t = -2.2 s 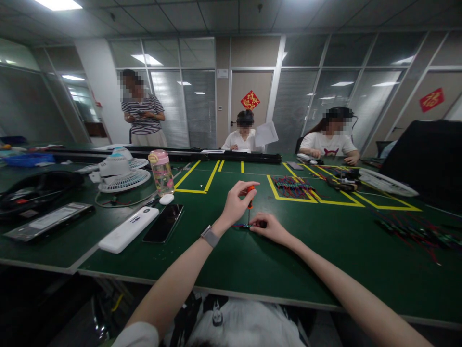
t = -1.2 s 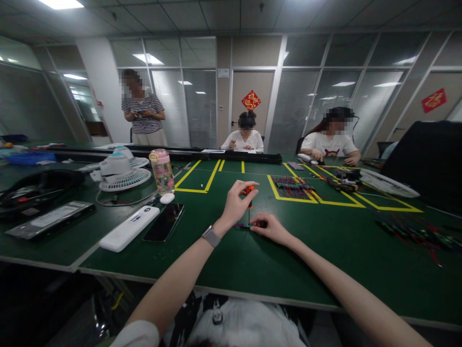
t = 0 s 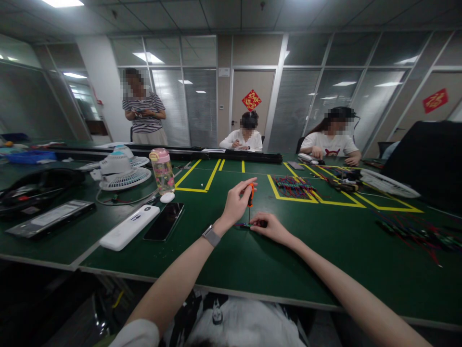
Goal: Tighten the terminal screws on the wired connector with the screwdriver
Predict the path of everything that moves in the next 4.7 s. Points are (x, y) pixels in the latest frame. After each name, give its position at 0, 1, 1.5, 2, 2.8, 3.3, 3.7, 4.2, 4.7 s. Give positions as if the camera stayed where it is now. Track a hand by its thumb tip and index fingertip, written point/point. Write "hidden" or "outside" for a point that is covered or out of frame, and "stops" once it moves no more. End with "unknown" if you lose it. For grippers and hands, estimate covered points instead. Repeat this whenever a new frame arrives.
left hand: (252, 187)/(258, 179) (254, 190)/(259, 180) (253, 189)/(257, 178) (253, 188)/(257, 178) (250, 187)/(257, 179) (254, 189)/(260, 179) (253, 188)/(254, 182) (253, 189)/(257, 182) (255, 197)/(263, 185)

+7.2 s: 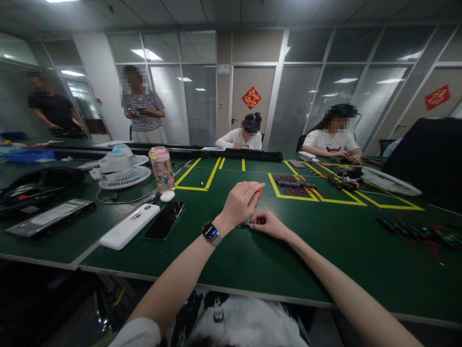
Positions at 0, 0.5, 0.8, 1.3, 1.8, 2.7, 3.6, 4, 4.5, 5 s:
left hand: (259, 194)/(266, 186) (257, 190)/(264, 185) (255, 188)/(260, 179) (256, 187)/(258, 181) (254, 186)/(258, 183) (255, 187)/(258, 180) (251, 184)/(258, 178) (252, 185)/(256, 179) stops

